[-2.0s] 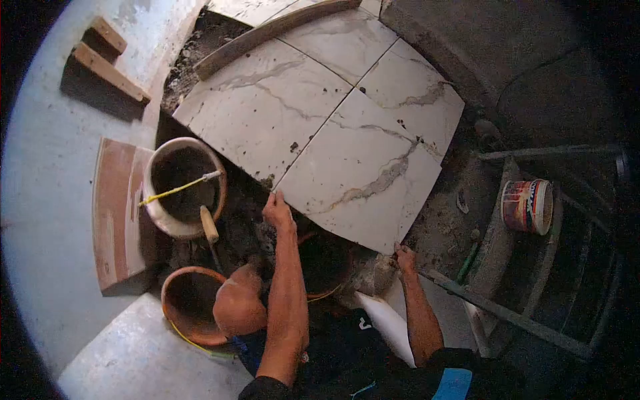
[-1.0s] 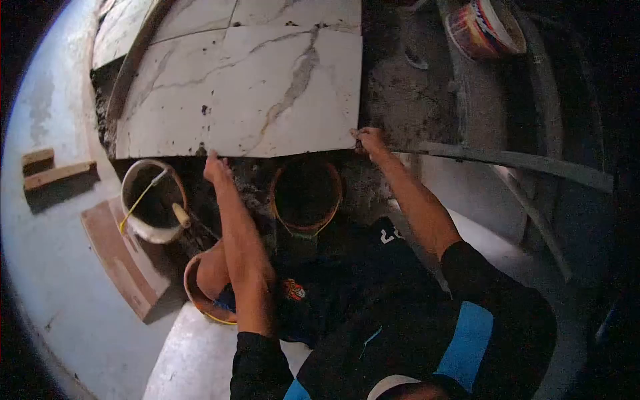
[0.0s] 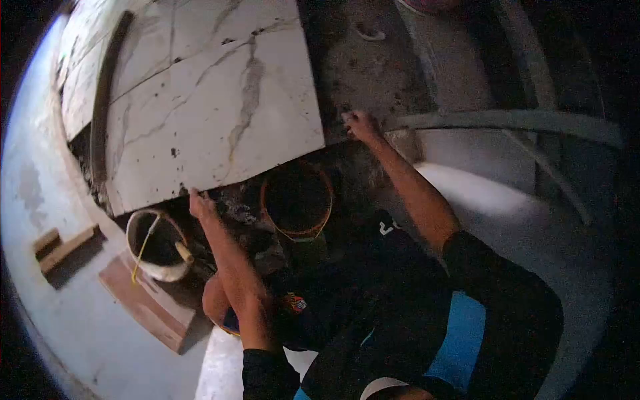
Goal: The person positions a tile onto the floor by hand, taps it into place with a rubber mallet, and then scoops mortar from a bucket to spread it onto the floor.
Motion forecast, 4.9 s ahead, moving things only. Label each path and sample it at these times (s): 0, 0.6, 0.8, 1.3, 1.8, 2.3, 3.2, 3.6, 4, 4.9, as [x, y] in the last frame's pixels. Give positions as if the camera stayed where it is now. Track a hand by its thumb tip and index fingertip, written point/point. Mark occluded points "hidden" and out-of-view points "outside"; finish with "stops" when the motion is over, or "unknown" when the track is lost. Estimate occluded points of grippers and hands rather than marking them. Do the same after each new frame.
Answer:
left hand: [194, 186]/[195, 185] [201, 175]/[210, 167] [201, 176]/[209, 171] [200, 174]/[208, 166] [213, 172]/[217, 167] [220, 163]/[223, 162] [222, 165]/[222, 169] [218, 164]/[220, 168] [220, 163]/[225, 168] [218, 163]/[227, 164]
right hand: [342, 117]/[344, 125] [384, 219]/[387, 217] [385, 210]/[390, 211] [387, 222]/[389, 222] [397, 219]/[398, 214] [278, 124]/[290, 124] [191, 70]/[200, 71] [177, 97]/[187, 95] [188, 105]/[196, 106] [197, 92]/[210, 88]

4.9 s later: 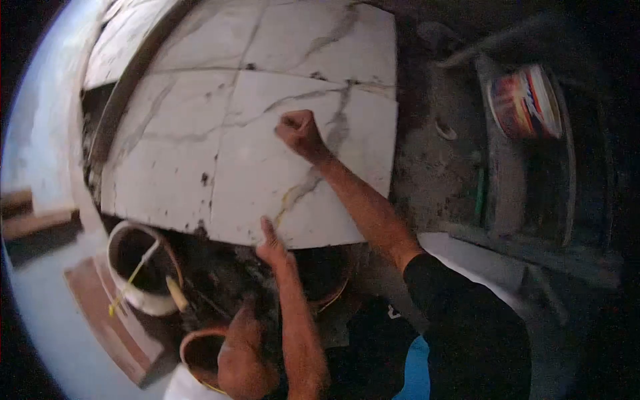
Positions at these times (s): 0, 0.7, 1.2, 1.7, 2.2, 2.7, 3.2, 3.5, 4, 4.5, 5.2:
orange bucket with yellow handle: [208, 358] [208, 358] [208, 358] [208, 358] [208, 358] [208, 358] [208, 358] [208, 358] [219, 353] [272, 336] [244, 379]
left hand: [261, 219]/[265, 220] [266, 227]/[262, 223] [270, 218]/[279, 232] [270, 216]/[274, 224] [267, 222]/[266, 229] [286, 242]/[246, 245] [286, 361]/[285, 357] [268, 363]/[268, 358] [245, 374]/[243, 369] [314, 359]/[318, 359] [290, 390]/[290, 382]
right hand: [278, 128]/[296, 131] [344, 102]/[351, 110] [351, 101]/[355, 108] [329, 114]/[340, 120] [328, 131]/[336, 136] [384, 270]/[393, 272] [378, 282]/[384, 278] [359, 285]/[363, 279] [396, 289]/[394, 279] [419, 275]/[415, 261] [435, 322]/[437, 318]

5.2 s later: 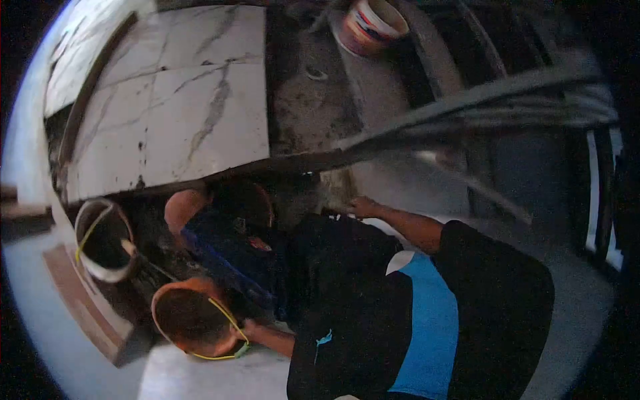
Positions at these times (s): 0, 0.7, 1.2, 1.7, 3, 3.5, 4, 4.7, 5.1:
orange bucket with yellow handle: [196, 318] [157, 305] [140, 276] [151, 309] stops
rubber mallet with green handle: [359, 107] [359, 107] [379, 132] [400, 161] [164, 109] [174, 111] [171, 114] [166, 128] [165, 134]
left hand: [237, 314]/[236, 310] [186, 276]/[189, 271] [228, 320]/[231, 315] [162, 319]/[162, 323] [147, 172]/[146, 185] [144, 168]/[145, 186] [144, 172]/[142, 193] [154, 166]/[159, 178] [157, 165]/[167, 172]
right hand: [346, 211]/[350, 210] [377, 184]/[377, 185] [372, 130]/[375, 131] [388, 183]/[384, 186] [199, 135]/[210, 135] [212, 139]/[223, 139] [211, 139]/[222, 135] [209, 151]/[217, 145] [207, 150]/[215, 144]

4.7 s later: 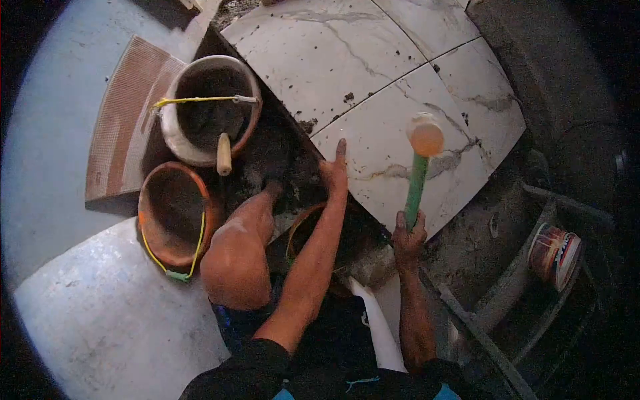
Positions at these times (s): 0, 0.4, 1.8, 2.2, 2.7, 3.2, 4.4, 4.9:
rubber mallet with green handle: [420, 168] [414, 170] [417, 158] [401, 151] [405, 150] [416, 161] [442, 137] [456, 168]
left hand: [341, 138]/[326, 145] [343, 141]/[338, 152] [348, 146]/[328, 153] [353, 149]/[342, 151] [353, 148]/[343, 154] [374, 148]/[340, 130] [419, 127]/[406, 89] [423, 174]/[444, 145]
right hand: [400, 213]/[406, 211] [399, 211]/[406, 209] [391, 203]/[397, 202] [394, 201]/[401, 202] [394, 201]/[404, 201] [402, 202]/[408, 203] [422, 176]/[427, 181] [433, 202]/[440, 203]

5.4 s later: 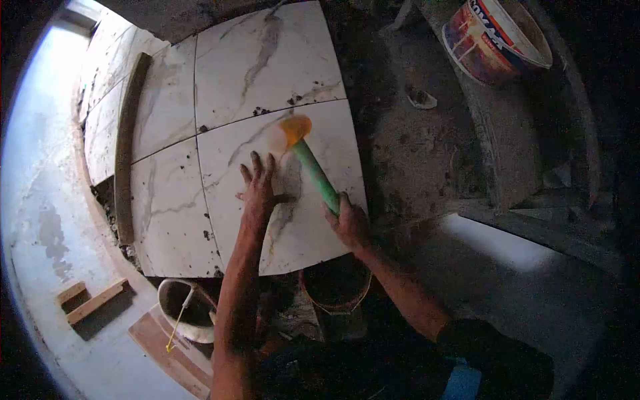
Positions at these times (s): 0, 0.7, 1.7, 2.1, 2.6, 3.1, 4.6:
rubber mallet with green handle: [306, 158] [321, 160] [340, 171] [346, 163] [338, 167] [340, 166] [332, 160]
left hand: [290, 203]/[272, 157] [288, 201]/[272, 156] [294, 201]/[271, 154] [323, 201]/[306, 148] [319, 201]/[304, 152] [320, 201]/[307, 147] [324, 203]/[305, 157]
right hand: [325, 213]/[336, 198] [341, 210]/[354, 192] [350, 216]/[364, 204] [362, 203]/[373, 189] [359, 212]/[371, 194] [356, 210]/[366, 195] [360, 202]/[369, 191]

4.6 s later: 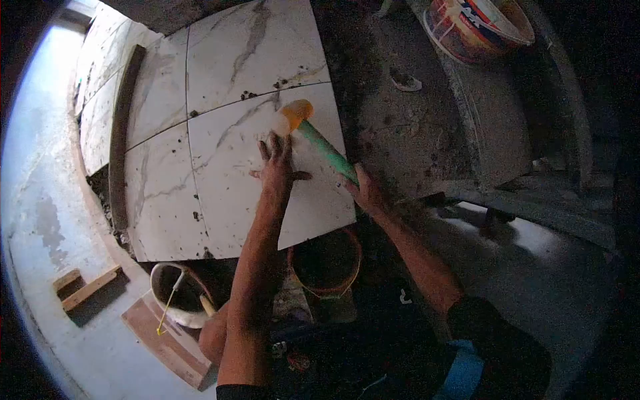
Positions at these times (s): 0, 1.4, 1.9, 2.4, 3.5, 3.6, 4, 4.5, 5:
rubber mallet with green handle: [316, 140] [298, 193] [268, 190] [261, 160] [238, 191] [244, 192] [235, 198] stops
left hand: [308, 181]/[289, 137] [261, 234]/[266, 235] [259, 234]/[263, 233] [234, 237]/[235, 235] [236, 231]/[243, 232] [233, 234]/[242, 236] [233, 234]/[238, 236] [228, 238]/[243, 237] [231, 238]/[235, 236]
right hand: [344, 180]/[354, 170] [326, 233]/[336, 218] [297, 221]/[311, 212] [288, 214]/[302, 202] [267, 221]/[281, 208] [271, 224]/[284, 211] [266, 225]/[281, 213] stops

